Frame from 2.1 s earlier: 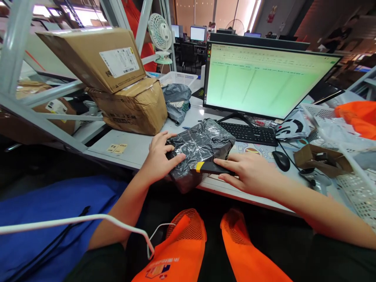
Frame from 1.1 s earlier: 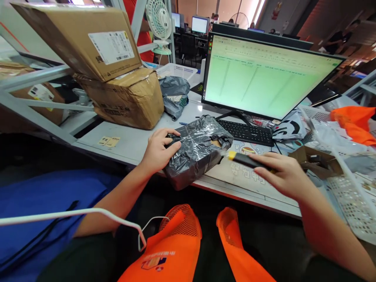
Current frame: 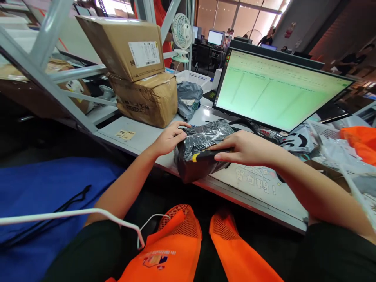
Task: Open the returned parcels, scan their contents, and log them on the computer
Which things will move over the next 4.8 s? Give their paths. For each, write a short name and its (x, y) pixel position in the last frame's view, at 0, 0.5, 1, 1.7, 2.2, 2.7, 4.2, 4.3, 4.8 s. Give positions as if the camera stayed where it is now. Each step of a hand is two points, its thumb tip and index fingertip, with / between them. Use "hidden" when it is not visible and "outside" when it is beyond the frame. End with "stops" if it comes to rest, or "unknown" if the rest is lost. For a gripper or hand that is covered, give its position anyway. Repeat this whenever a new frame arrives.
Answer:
black and yellow utility knife: (207, 155) (276, 139) (229, 159) (261, 123) (229, 154) (244, 155) hidden hidden (252, 170)
grey plastic mailer bag: (203, 147) (208, 149) (190, 153) (192, 149) (190, 148) (191, 146) (191, 150) (192, 152) (195, 158)
left hand: (188, 134)/(183, 143) (195, 152)/(187, 144) (173, 127)/(168, 120) (208, 168)/(200, 160) (199, 164)/(198, 168) (209, 162)/(199, 163) (213, 156)/(204, 156) (211, 155)/(201, 157) (217, 155)/(200, 153)
right hand: (216, 156)/(209, 152) (286, 142)/(283, 141) (241, 161)/(233, 156) (268, 124)/(268, 125) (239, 149)/(233, 144) (254, 154)/(246, 146) (213, 163)/(209, 155) (210, 163)/(213, 163) (214, 176)/(222, 175)

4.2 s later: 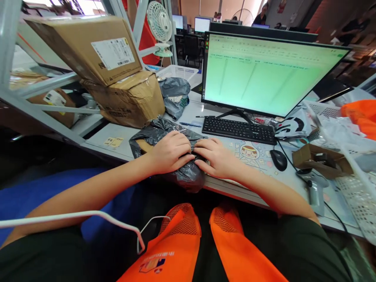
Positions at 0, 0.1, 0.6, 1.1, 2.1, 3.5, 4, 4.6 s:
black and yellow utility knife: hidden hidden (239, 165) (239, 165) (239, 165) (225, 169) (209, 157) (249, 159)
grey plastic mailer bag: (170, 153) (172, 155) (176, 161) (181, 162) (183, 158) (176, 151) (173, 149) (171, 155)
left hand: (194, 156)/(187, 157) (193, 155)/(183, 158) (199, 154)/(182, 154) (196, 137)/(180, 138) (214, 132)/(199, 138) (183, 167)/(180, 172) (179, 166)/(175, 176) (170, 169)/(160, 168)
right hand: (196, 163)/(193, 155) (193, 164)/(198, 162) (199, 176)/(209, 174) (203, 178)/(213, 187) (199, 150)/(207, 163) (234, 178)/(226, 166) (220, 164)/(226, 163) (255, 168)/(248, 156)

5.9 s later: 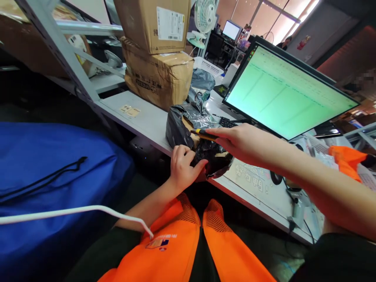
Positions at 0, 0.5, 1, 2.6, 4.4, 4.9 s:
black and yellow utility knife: (207, 136) (264, 167) (235, 167) stops
grey plastic mailer bag: (195, 141) (200, 138) (197, 143) (202, 130) (187, 154) (189, 154)
left hand: (207, 158)/(194, 163) (195, 154)/(191, 151) (195, 179)/(185, 183) (216, 159)/(221, 151) (203, 105)/(196, 109) unknown
right hand: (218, 138)/(206, 129) (268, 172)/(264, 166) (209, 141)/(210, 130) (221, 148)/(221, 153) (198, 114)/(199, 106) (200, 116)/(201, 108)

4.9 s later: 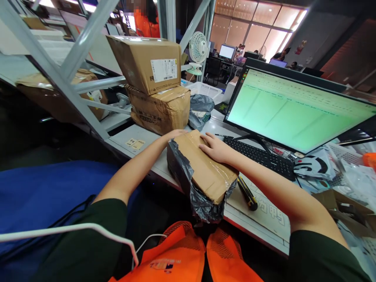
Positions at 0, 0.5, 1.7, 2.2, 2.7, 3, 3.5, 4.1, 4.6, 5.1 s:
black and yellow utility knife: (247, 193) (247, 193) (247, 193) (247, 193) (245, 185) (256, 189) (235, 198) (263, 176) (217, 151) (207, 192)
grey plastic mailer bag: (191, 188) (192, 192) (205, 198) (197, 198) (218, 201) (220, 207) (210, 209) (199, 215) (186, 188) (169, 185)
small taped cardboard box: (203, 167) (197, 166) (202, 165) (196, 164) (206, 163) (208, 168) (205, 166) (196, 169) (168, 162) (176, 151)
right hand: (199, 146)/(200, 136) (210, 185)/(204, 168) (229, 188)/(233, 190) (222, 199)/(225, 205) (243, 190)/(249, 188) (254, 197)/(252, 189) (237, 208)/(231, 192) (263, 181)/(263, 169) (217, 148)/(211, 150) (209, 204)/(199, 188)

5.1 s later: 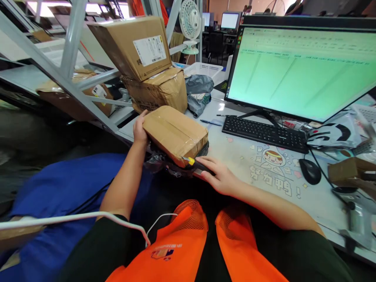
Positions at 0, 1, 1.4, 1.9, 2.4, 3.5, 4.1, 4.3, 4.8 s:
black and yellow utility knife: (201, 166) (228, 155) (207, 157) (243, 142) (218, 131) (223, 146) (235, 148) (240, 148) (255, 150)
grey plastic mailer bag: (170, 164) (187, 163) (187, 163) (187, 163) (178, 171) (209, 178) (209, 178) (209, 178) hidden
small taped cardboard box: (175, 135) (174, 132) (175, 133) (174, 135) (180, 141) (195, 146) (204, 148) (201, 148) (202, 151)
left hand: (135, 118)/(149, 116) (180, 153)/(182, 146) (180, 153)/(181, 147) (159, 147)/(166, 140) (149, 135)/(153, 131) (189, 166)/(186, 158) (200, 142)/(212, 123) (200, 133)/(215, 120) (202, 120)/(194, 126)
right hand: (201, 176)/(193, 163) (230, 162)/(229, 154) (213, 166)/(206, 156) (243, 150)/(241, 139) (220, 137)/(214, 127) (231, 151)/(228, 141) (252, 153)/(250, 147) (223, 156)/(224, 136) (241, 180)/(228, 177)

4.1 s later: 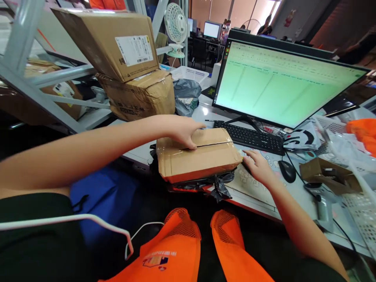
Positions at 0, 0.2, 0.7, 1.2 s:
black and yellow utility knife: (232, 155) (238, 156) (252, 159) (252, 159)
left hand: (194, 149)/(204, 129) (194, 140)/(207, 126) (193, 125)/(184, 131) (191, 174)/(180, 168)
right hand: (242, 157)/(240, 152) (219, 163)/(217, 142) (237, 187)/(226, 184) (213, 157)/(213, 160)

